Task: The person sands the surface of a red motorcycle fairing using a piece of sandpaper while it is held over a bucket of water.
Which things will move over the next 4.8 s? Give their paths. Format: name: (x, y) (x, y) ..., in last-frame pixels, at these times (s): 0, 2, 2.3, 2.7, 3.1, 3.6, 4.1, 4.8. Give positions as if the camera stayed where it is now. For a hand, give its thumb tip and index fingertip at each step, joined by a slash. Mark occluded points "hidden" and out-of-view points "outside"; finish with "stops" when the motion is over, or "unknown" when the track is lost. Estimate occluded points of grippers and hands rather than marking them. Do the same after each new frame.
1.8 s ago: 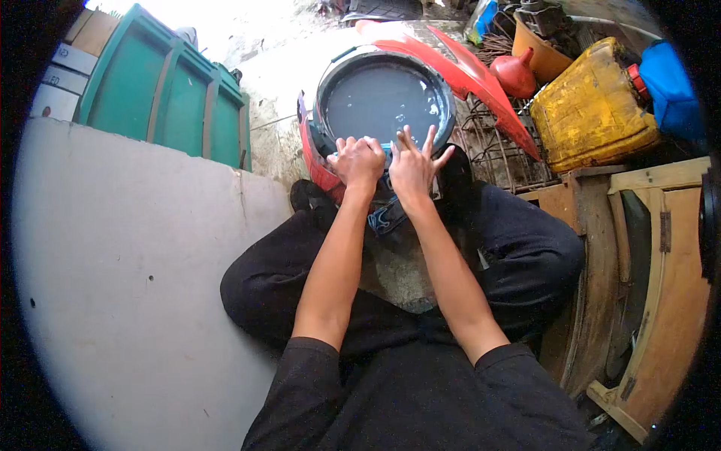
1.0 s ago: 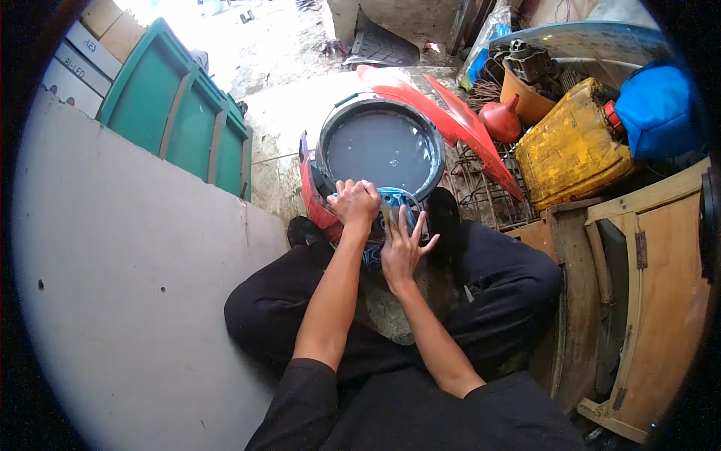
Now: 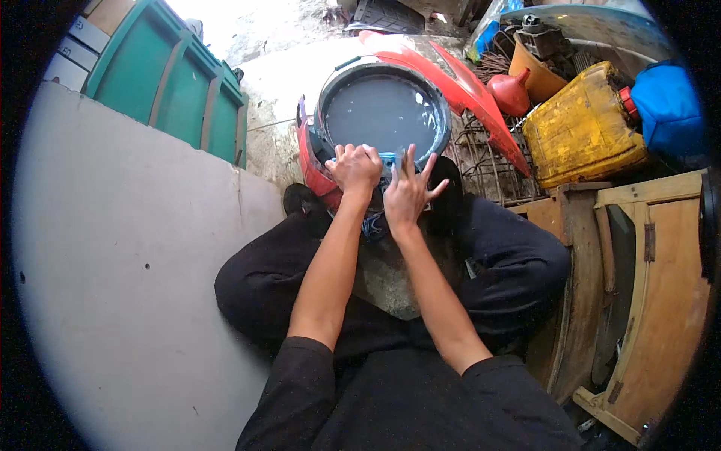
olive-brown piece of sandpaper: (402, 161) (399, 176) (397, 177) (400, 182) (404, 176) (398, 182) (401, 164) (401, 192)
right hand: (396, 172)/(398, 152) (394, 187)/(395, 166) (392, 185)/(393, 166) (392, 189)/(394, 171) (395, 185)/(396, 169) (390, 189)/(393, 171) (393, 173)/(396, 156) (393, 205)/(395, 181)

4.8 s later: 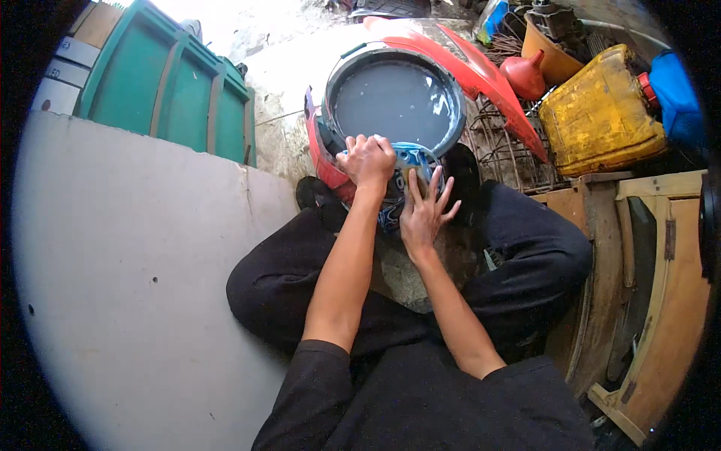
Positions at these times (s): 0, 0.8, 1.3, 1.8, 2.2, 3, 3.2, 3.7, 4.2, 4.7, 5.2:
olive-brown piece of sandpaper: (417, 182) (410, 166) (409, 148) (408, 146) (413, 146) (410, 182) (406, 169) (412, 163) (410, 166) (417, 177) (422, 177)
right hand: (409, 195)/(410, 170) (403, 181)/(404, 160) (404, 163)/(403, 143) (403, 158)/(403, 144) (410, 157)/(411, 140) (405, 198)/(406, 181) (405, 186)/(403, 164) (408, 177)/(408, 153) (409, 180)/(409, 157) (411, 190)/(411, 169) (417, 193)/(414, 166)

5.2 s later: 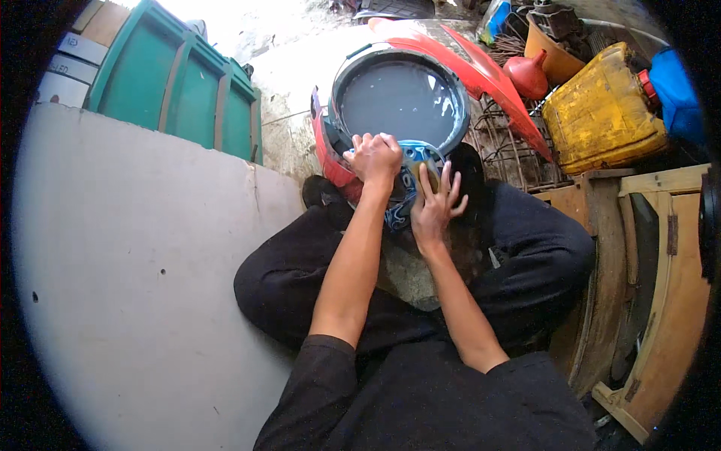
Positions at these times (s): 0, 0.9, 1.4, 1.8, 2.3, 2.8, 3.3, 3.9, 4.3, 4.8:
blue swirl-patterned plastic fairing cover: (404, 173) (405, 173) (406, 172) (404, 173) (406, 172) (402, 174) (403, 161) stops
olive-brown piece of sandpaper: (427, 176) (422, 181) (423, 184) (422, 184) (427, 174) (421, 173) (432, 159) (430, 151) (422, 136) (421, 139)
left hand: (383, 135)/(377, 145) (383, 134)/(378, 144) (384, 135)/(379, 145) (381, 135)/(377, 144) (385, 135)/(380, 144) (380, 135)/(376, 146) (378, 120)/(373, 128) (379, 125)/(371, 131) (383, 124)/(376, 132) (385, 127)/(379, 135)
right hand: (422, 191)/(419, 164) (417, 194)/(415, 172) (416, 196)/(413, 174) (415, 197)/(412, 176) (414, 189)/(411, 171) (412, 187)/(408, 168) (420, 170)/(425, 148) (416, 161)/(419, 146) (414, 151)/(413, 136) (410, 151)/(411, 136)

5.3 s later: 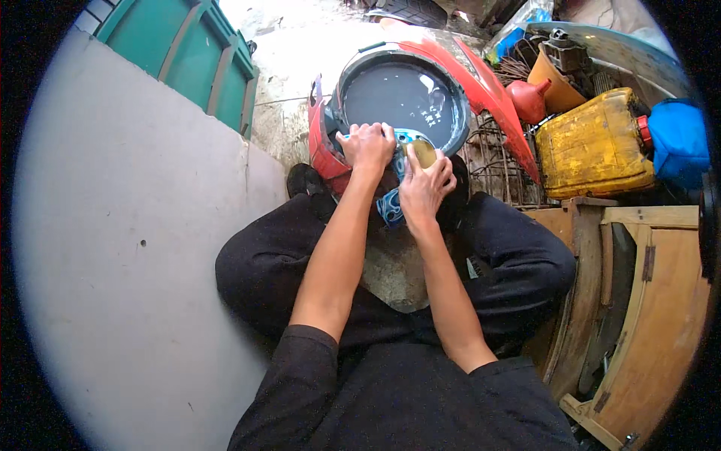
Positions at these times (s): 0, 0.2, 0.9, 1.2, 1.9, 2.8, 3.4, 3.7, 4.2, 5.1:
olive-brown piece of sandpaper: (421, 152) (423, 134) (424, 149) (419, 152) (417, 124) (411, 128) (420, 128) (411, 128) (412, 141) (412, 137)
right hand: (407, 166)/(410, 149) (412, 145)/(414, 132) (412, 158)/(413, 144) (407, 164)/(408, 150) (412, 134)/(419, 127) (406, 139)/(414, 133) (413, 136)/(425, 126) (407, 138)/(421, 125) (406, 152)/(414, 144) (404, 150)/(405, 138)

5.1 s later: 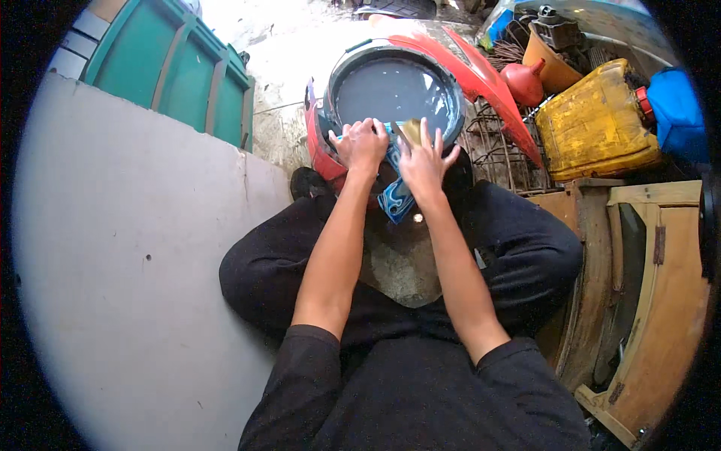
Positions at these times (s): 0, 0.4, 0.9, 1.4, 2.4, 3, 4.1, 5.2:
olive-brown piece of sandpaper: (409, 132) (409, 124) (417, 134) (416, 142) (414, 136) (414, 136) (415, 139) (420, 142)

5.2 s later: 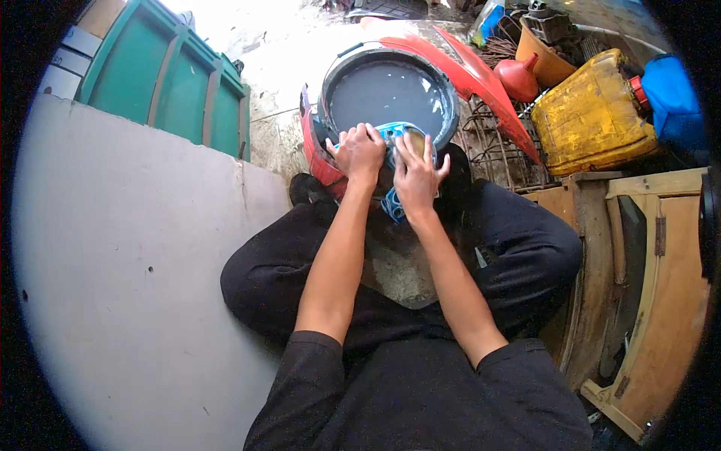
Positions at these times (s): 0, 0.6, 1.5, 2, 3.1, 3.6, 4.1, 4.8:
blue swirl-patterned plastic fairing cover: (390, 154) (393, 155) (393, 170) (394, 169) (395, 170) (394, 170) (400, 169) (394, 169)
olive-brown piece of sandpaper: (415, 143) (412, 145) (414, 140) (413, 138) (414, 143) (409, 145) (426, 121) (416, 154)
left hand: (368, 126)/(364, 133) (372, 127)/(368, 133) (381, 135)/(375, 138) stops
right hand: (396, 153)/(398, 139) (401, 154)/(403, 139) (402, 150)/(406, 135) (401, 150)/(403, 134) (403, 153)/(403, 139) (403, 153)/(402, 139) (421, 133)/(422, 114) (402, 169)/(400, 146)

